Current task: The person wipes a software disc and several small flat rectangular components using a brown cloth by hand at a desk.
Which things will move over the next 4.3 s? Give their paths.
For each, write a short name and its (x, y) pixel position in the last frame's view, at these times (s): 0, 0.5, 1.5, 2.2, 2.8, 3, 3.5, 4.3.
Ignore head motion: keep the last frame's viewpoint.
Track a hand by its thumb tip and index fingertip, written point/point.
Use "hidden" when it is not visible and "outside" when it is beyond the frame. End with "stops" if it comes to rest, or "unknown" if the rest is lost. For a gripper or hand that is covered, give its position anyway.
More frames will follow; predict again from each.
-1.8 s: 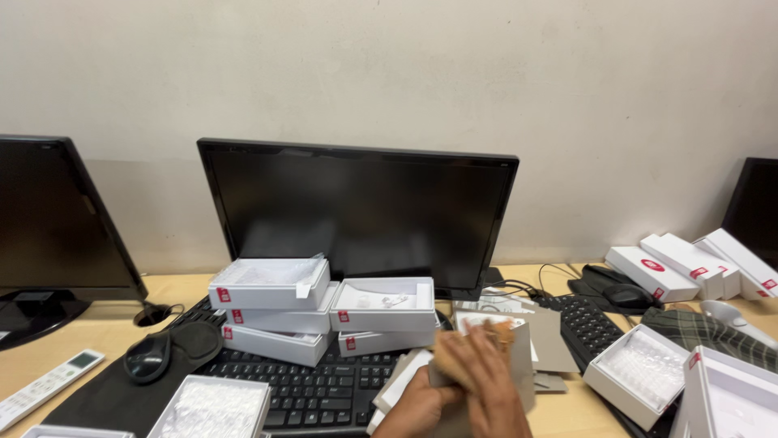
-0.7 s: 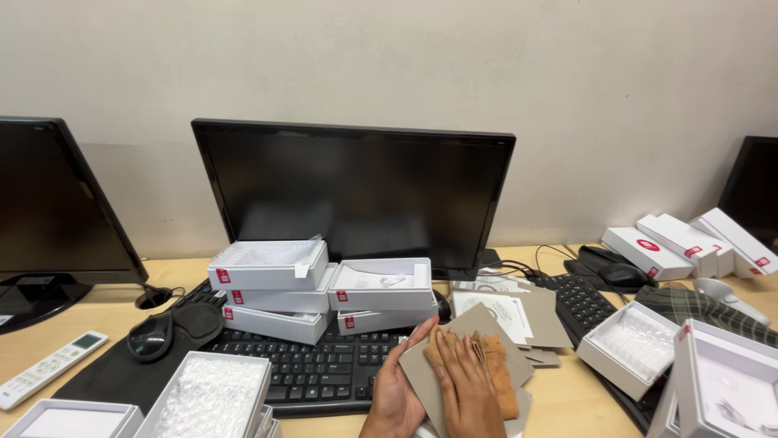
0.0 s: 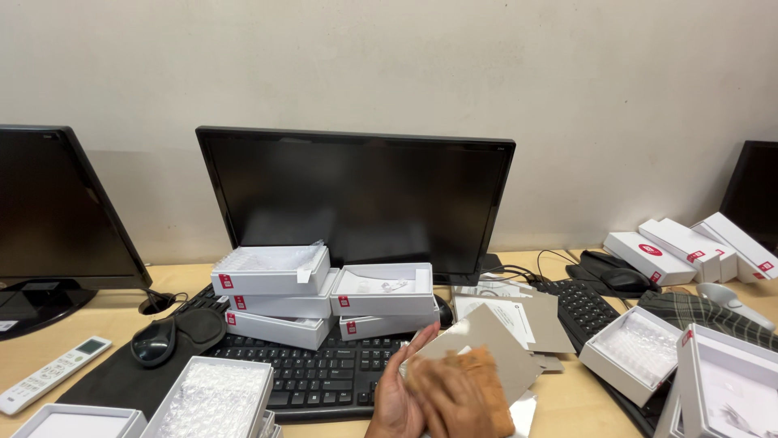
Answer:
brown cloth: (479, 380) (492, 366) (504, 374) (519, 366) (547, 375) (532, 396) (554, 404) (546, 395)
software disc pack with grey cardboard backing: (474, 363) (472, 371) (474, 380) (464, 384) (466, 382) (463, 382) (460, 381) (460, 376)
left hand: (401, 341)/(436, 324) (378, 336)/(440, 326) (397, 336)/(442, 329) (405, 343)/(435, 333) (402, 344)/(436, 336) (399, 343)/(434, 335) (398, 340)/(436, 333) (396, 346)/(437, 336)
right hand: (425, 392)/(422, 363) (442, 379)/(431, 355) (450, 374)/(444, 343) (471, 359)/(459, 333) (490, 351)/(491, 330) (468, 370)/(477, 343) (488, 375)/(507, 345) (470, 365)/(503, 337)

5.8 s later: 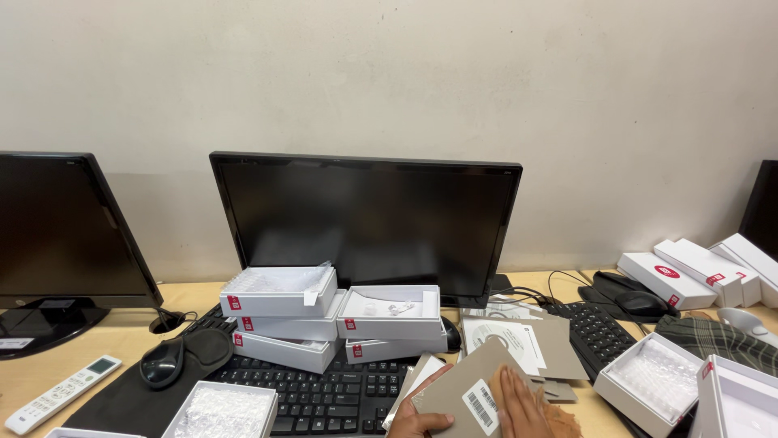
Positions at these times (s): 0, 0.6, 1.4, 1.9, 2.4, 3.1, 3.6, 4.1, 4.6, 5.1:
brown cloth: (554, 417) (531, 383) (479, 375) (522, 370) (541, 383) (534, 376) (597, 351) (553, 360) (535, 370) (552, 345)
software disc pack with grey cardboard backing: (477, 395) (470, 392) (509, 384) (474, 400) (481, 402) (474, 405) (513, 401) (524, 397) (542, 394) (518, 396)
left hand: (447, 420)/(452, 369) (450, 430)/(440, 371) (451, 409)/(436, 358) (448, 430)/(435, 364) (454, 432)/(444, 370) (457, 435)/(442, 358) (461, 405)/(463, 382) (457, 406)/(458, 388) stops
right hand: (501, 379)/(505, 353) (483, 377)/(477, 352) (427, 402)/(417, 390) (475, 375)/(463, 354) (498, 369)/(490, 340) (480, 375)/(473, 349) (519, 354)/(527, 346) (494, 381)/(489, 354) (463, 392)/(462, 369) (499, 368)/(497, 355)

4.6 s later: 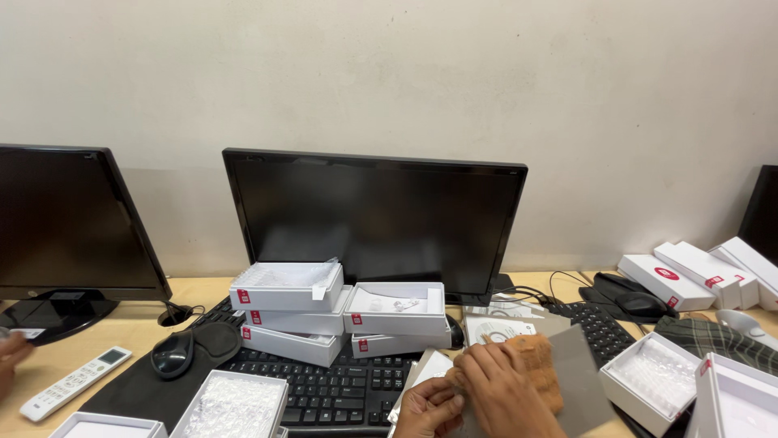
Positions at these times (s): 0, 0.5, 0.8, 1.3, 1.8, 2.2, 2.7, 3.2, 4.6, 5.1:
brown cloth: (535, 365) (551, 341) (548, 347) (550, 343) (554, 339) (604, 358) (572, 345) (543, 344) (521, 328) (546, 327)
software disc pack with grey cardboard backing: (541, 389) (518, 391) (523, 383) (530, 379) (499, 382) (501, 381) (485, 373) (500, 381) (496, 363) (503, 360)
left hand: (460, 401)/(460, 384) (458, 402)/(461, 387) (456, 401)/(459, 386) (469, 406)/(465, 382) (506, 385)/(495, 360) (507, 393)/(502, 378) (500, 388)/(495, 371) (494, 379)/(489, 374) (506, 377)/(504, 364) (508, 378)/(498, 361)
right hand: (465, 385)/(465, 363) (500, 362)/(498, 350) (483, 368)/(485, 354) (520, 307)/(541, 311) (452, 328)/(476, 325) (513, 313)/(527, 328) (486, 307)/(500, 320) (450, 313)/(466, 324) (540, 295)/(537, 302) (582, 290)/(542, 301)

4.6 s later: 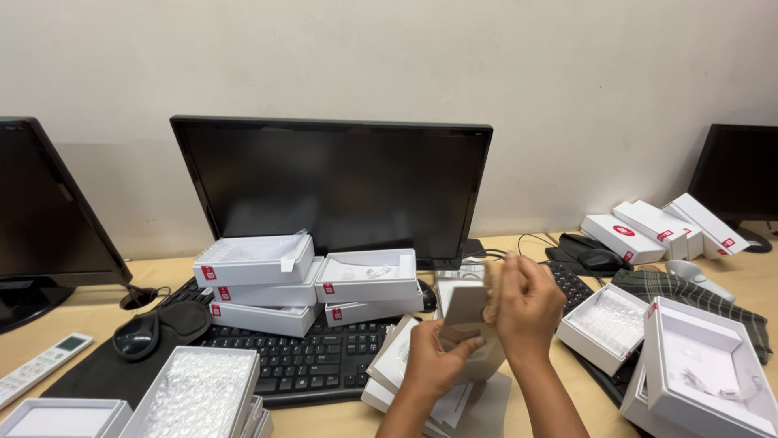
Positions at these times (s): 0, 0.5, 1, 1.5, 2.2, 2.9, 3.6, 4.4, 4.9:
brown cloth: (494, 290) (518, 287) (513, 321) (540, 326) (573, 331) (526, 302) (538, 280) (536, 288) (456, 329)
software disc pack with grey cardboard backing: (470, 326) (477, 323) (518, 339) (477, 354) (474, 355) (472, 348) (465, 323) (466, 324) (440, 312)
left hand: (481, 339)/(479, 327) (482, 340)/(473, 324) (460, 371)/(460, 351) (448, 373)/(442, 354) (448, 377)/(454, 364) (445, 372)/(445, 357) (487, 351)/(486, 337) (482, 344)/(483, 339) (399, 315)/(424, 314)
right hand: (512, 256)/(509, 264) (551, 249)/(514, 263) (422, 320)/(441, 326) (509, 308)/(513, 313) (520, 308)/(520, 316) (537, 298)/(532, 300) (465, 272)/(473, 281) (490, 279)/(480, 273) (422, 363)/(416, 323)

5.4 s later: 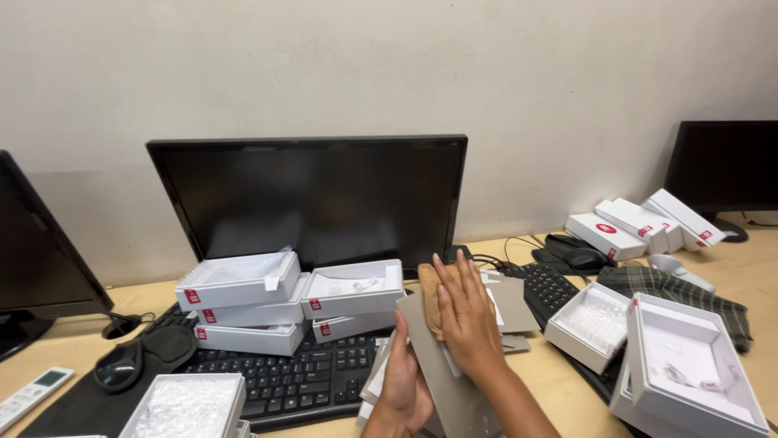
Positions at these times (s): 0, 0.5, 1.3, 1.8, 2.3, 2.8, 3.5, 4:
brown cloth: (433, 292) (466, 318) (457, 356) (441, 337) (479, 351) (532, 373) (530, 359) (434, 382)
software disc pack with grey cardboard backing: (452, 363) (434, 344) (445, 343) (458, 354) (423, 346) (479, 321) (468, 312) (468, 312)
left hand: (395, 318)/(446, 309) (377, 308)/(388, 285) (370, 302)/(372, 267) (392, 311)/(395, 273) (353, 308)/(353, 273) (379, 318)/(381, 304) (387, 359)/(378, 336) (388, 384)/(367, 360)
right hand: (441, 292)/(437, 258) (431, 333)/(432, 291) (437, 397)/(419, 373) (420, 338)/(441, 296) (486, 322)/(495, 320) (536, 346)/(523, 350) (512, 359)/(552, 333) (421, 416)/(428, 368)

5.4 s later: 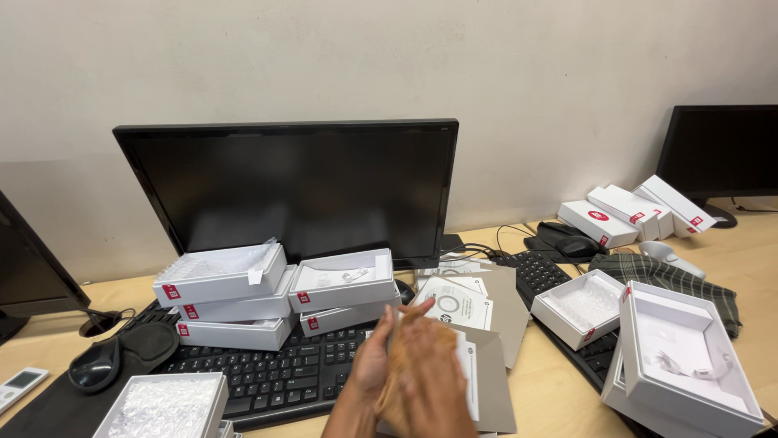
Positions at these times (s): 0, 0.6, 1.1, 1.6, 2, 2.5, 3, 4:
brown cloth: (407, 365) (412, 365) (419, 363) (435, 359) (417, 363) (425, 362) (430, 360) (447, 349)
left hand: (387, 310)/(416, 314) (368, 325)/(396, 310) (362, 340)/(371, 310) (362, 337)/(363, 307) (357, 338)/(361, 309) (374, 345)/(362, 312) (389, 355)/(363, 309) (392, 357)/(367, 310)
right hand: (413, 371)/(418, 330) (399, 394)/(388, 348) (407, 385)/(395, 345) (413, 386)/(408, 345) (401, 401)/(384, 350) (409, 394)/(405, 345) (423, 387)/(427, 337) (444, 357)/(451, 315)

